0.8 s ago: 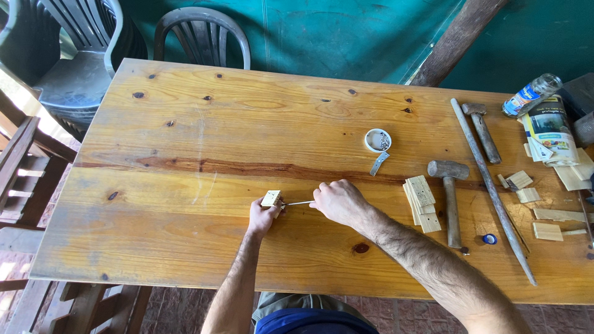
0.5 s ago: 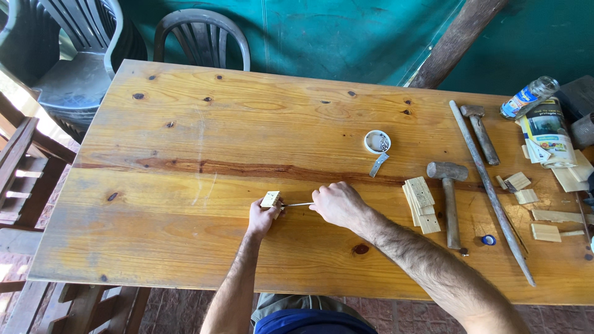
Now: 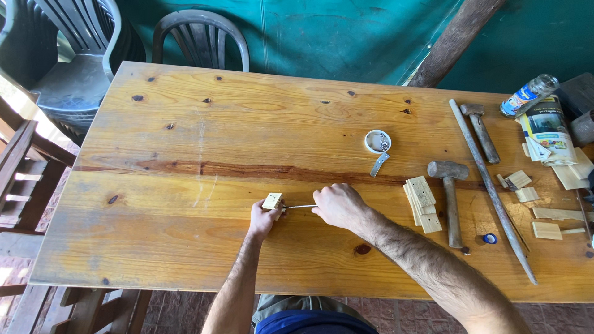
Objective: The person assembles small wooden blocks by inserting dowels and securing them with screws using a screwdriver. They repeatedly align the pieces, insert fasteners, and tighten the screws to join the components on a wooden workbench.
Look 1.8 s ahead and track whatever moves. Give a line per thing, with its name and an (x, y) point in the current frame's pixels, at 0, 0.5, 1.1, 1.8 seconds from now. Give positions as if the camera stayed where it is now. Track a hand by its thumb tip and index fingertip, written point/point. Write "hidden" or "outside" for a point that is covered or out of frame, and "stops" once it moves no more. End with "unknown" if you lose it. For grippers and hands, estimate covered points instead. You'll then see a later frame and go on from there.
screwdriver: (311, 206) (309, 207) (321, 203) (306, 194)
right hand: (315, 212)/(323, 202) (314, 210)/(324, 204) (326, 210)/(331, 208) (282, 207)/(285, 202)

